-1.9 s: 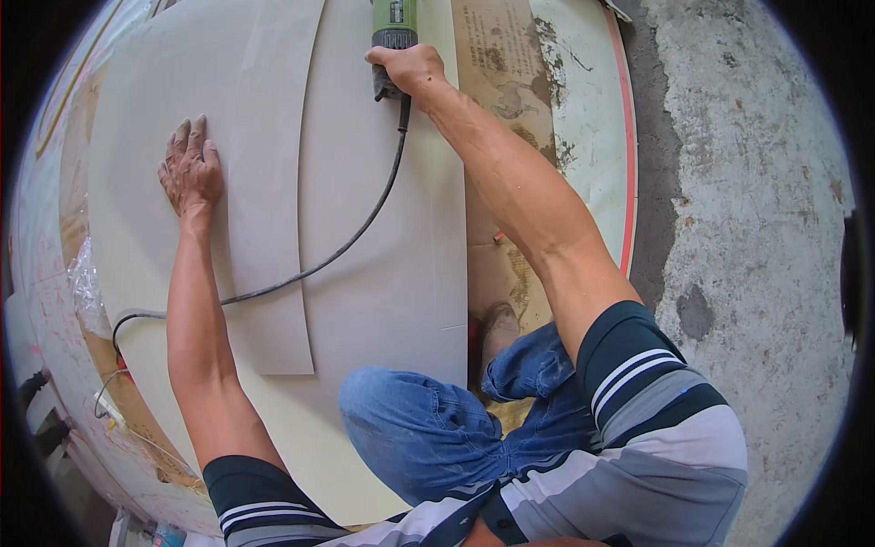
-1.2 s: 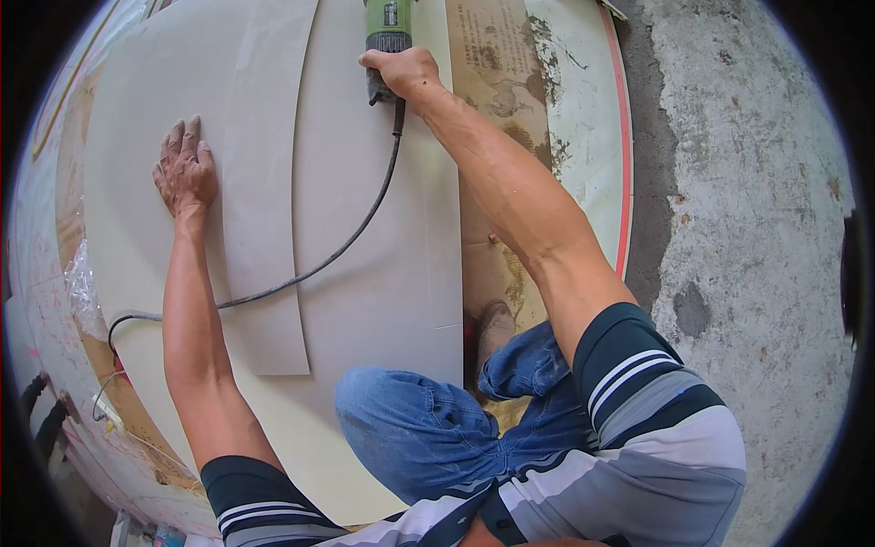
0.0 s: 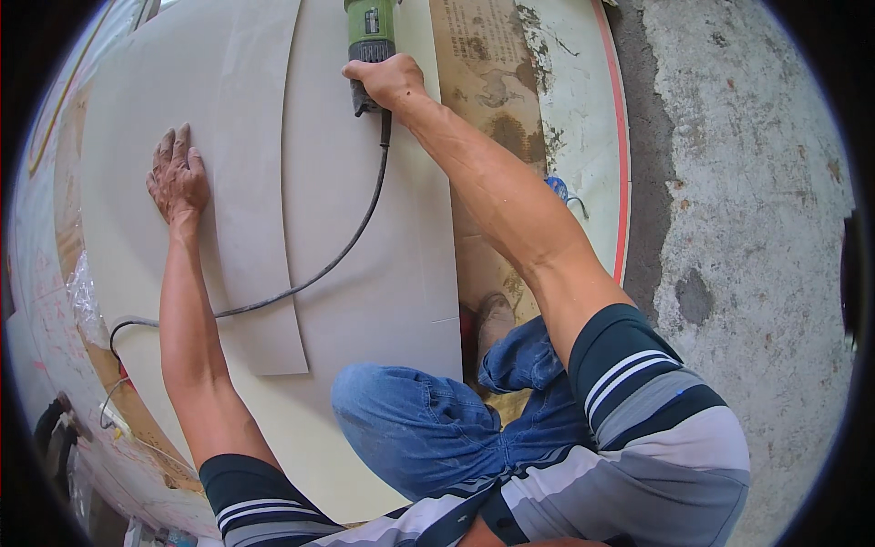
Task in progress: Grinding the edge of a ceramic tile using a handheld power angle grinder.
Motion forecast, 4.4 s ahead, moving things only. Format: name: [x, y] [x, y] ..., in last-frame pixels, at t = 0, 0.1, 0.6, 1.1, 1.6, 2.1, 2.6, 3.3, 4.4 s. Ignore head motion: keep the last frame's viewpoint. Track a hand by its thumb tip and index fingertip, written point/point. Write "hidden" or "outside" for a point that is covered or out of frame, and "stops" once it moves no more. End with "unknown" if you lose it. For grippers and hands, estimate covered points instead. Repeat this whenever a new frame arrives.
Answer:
green corded angle grinder: [370, 36] [370, 36] [370, 40] [369, 45] [370, 48] [371, 51] [370, 55] stops
right hand: [347, 75]/[366, 83] [347, 75]/[366, 84] [346, 80]/[366, 87] [347, 87]/[367, 95] [348, 90]/[367, 100] [349, 93]/[368, 103] [349, 99]/[368, 109] [348, 108]/[369, 117] [339, 106]/[365, 107]

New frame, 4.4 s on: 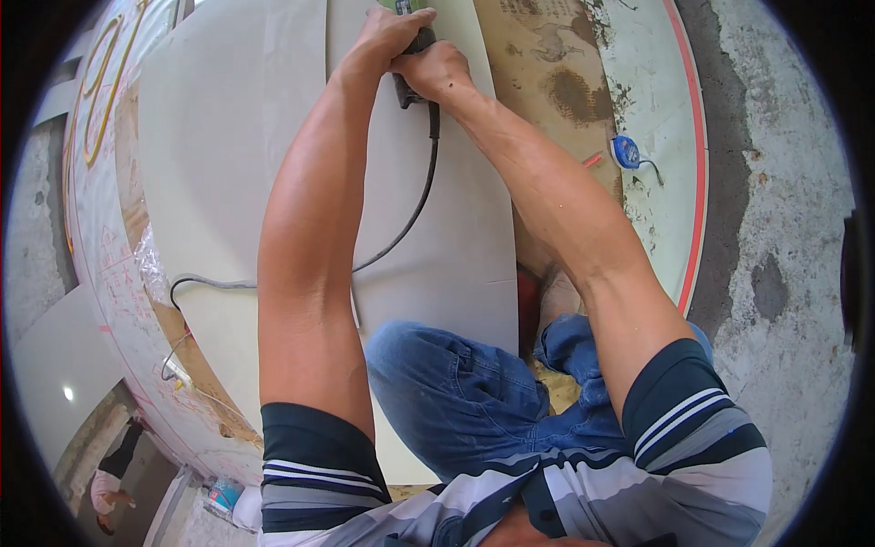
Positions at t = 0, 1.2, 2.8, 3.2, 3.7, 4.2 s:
green corded angle grinder: [410, 23] [410, 32] [417, 50] [418, 57] [417, 64] [422, 66]
left hand: [431, 16]/[410, 27] [433, 27]/[394, 34] [443, 46]/[385, 47] [437, 49]/[397, 33] [442, 56]/[404, 36] [447, 61]/[389, 61]
right hand: [382, 68]/[413, 68] [383, 84]/[418, 82] [393, 104]/[423, 105] [395, 110]/[426, 108] [394, 119]/[426, 117] [397, 122]/[429, 121]

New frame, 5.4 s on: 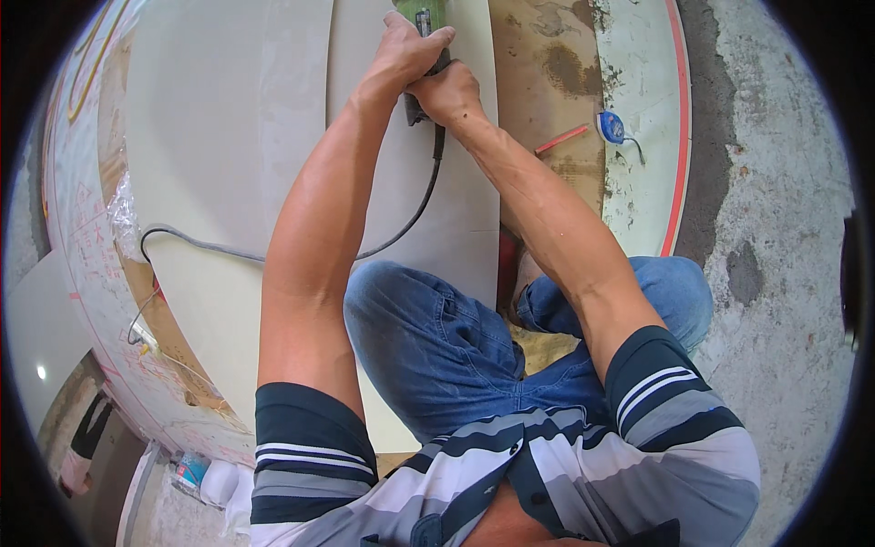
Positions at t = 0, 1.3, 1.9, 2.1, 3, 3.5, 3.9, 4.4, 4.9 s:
green corded angle grinder: [425, 34] [428, 45] [426, 51] [427, 51] [425, 61] [426, 65] [425, 67] [340, 29] [215, 152]
left hand: [453, 32]/[396, 27] [456, 51]/[401, 41] [451, 62]/[403, 49] [453, 61]/[403, 51] [454, 70]/[400, 58] [453, 74]/[400, 60] [452, 76]/[402, 58] [370, 39]/[346, 38] [253, 130]/[223, 121]
right hand: [395, 84]/[426, 85] [400, 99]/[429, 101] [401, 112]/[429, 109] [400, 114]/[429, 111] [397, 123]/[431, 118] [399, 130]/[431, 122] [399, 131]/[432, 121] [345, 149]/[375, 100] [483, 145]/[503, 136]

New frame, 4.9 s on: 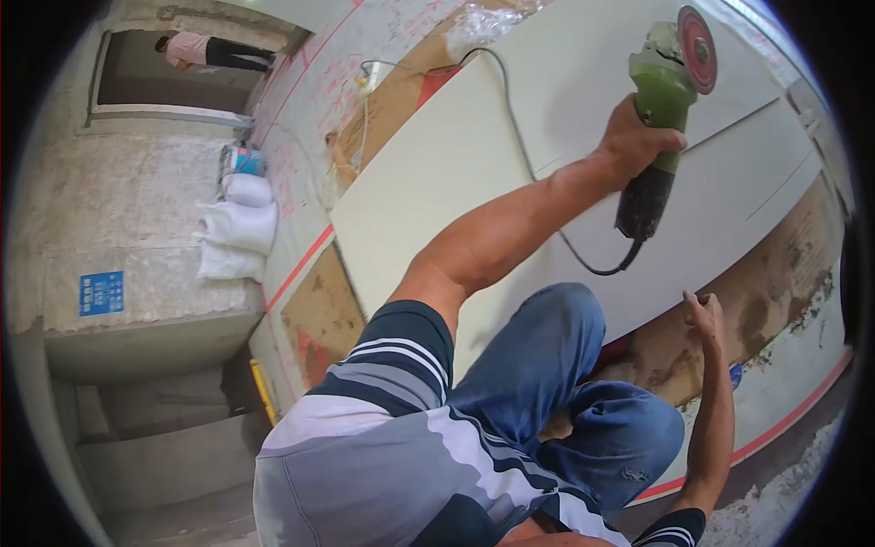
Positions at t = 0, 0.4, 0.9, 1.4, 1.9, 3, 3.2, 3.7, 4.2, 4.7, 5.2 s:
green corded angle grinder: [660, 120] [614, 193] [683, 221] [713, 209] [715, 204] [717, 203] [717, 208] [713, 206] stops
left hand: [684, 144]/[674, 119] [642, 212]/[637, 202] [692, 240]/[686, 226] [725, 229]/[716, 215] [724, 221]/[714, 209] [726, 222]/[716, 205] [725, 224]/[714, 206] [721, 224]/[711, 205] stops
right hand: [685, 294]/[693, 306] [642, 309]/[638, 318] [621, 346]/[616, 355] [620, 372]/[612, 377] [613, 368]/[608, 371] stops

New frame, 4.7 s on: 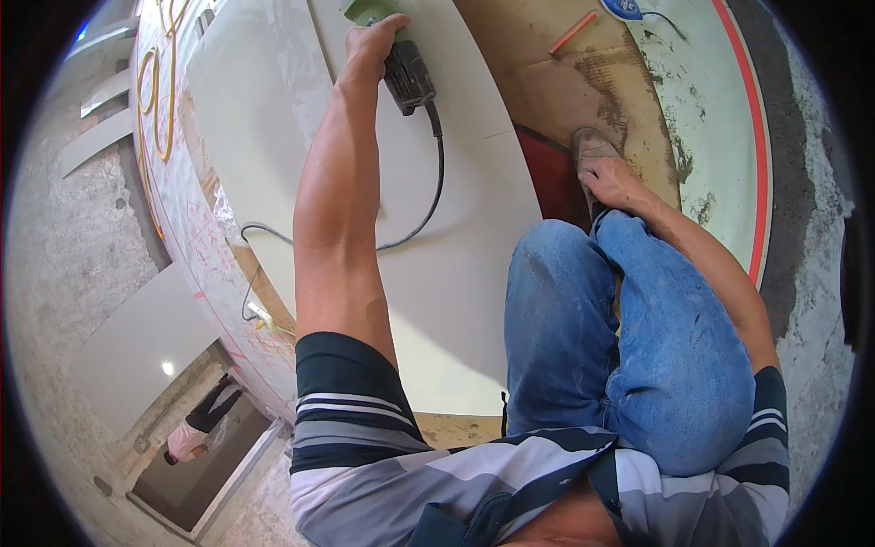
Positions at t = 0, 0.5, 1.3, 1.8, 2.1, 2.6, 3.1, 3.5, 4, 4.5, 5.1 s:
green corded angle grinder: [387, 29] [389, 29] [386, 34] [390, 36] [392, 39] [395, 41] [396, 43] [399, 42] [398, 48] stops
left hand: [403, 19]/[391, 29] [406, 19]/[394, 29] [405, 26]/[391, 36] [408, 29]/[394, 38] [411, 31]/[397, 40] [412, 32]/[398, 41] [415, 33]/[403, 42] [418, 34]/[405, 42] [419, 40]/[403, 48] stops

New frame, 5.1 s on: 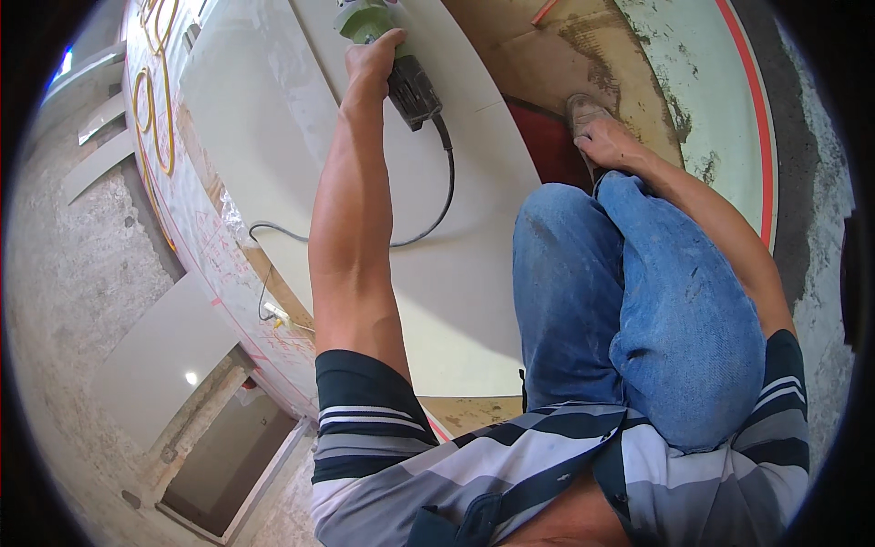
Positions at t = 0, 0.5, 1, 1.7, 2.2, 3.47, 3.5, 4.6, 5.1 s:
green corded angle grinder: [381, 42] [387, 49] [386, 51] [390, 55] [389, 57] [395, 68] [395, 68] [400, 74] [405, 77]
left hand: [403, 33]/[392, 43] [401, 37]/[391, 45] [402, 39]/[392, 49] [406, 43]/[394, 52] [406, 47]/[394, 55] [415, 57]/[403, 62] [415, 58]/[404, 63] [421, 64]/[409, 70] [423, 69]/[408, 72]

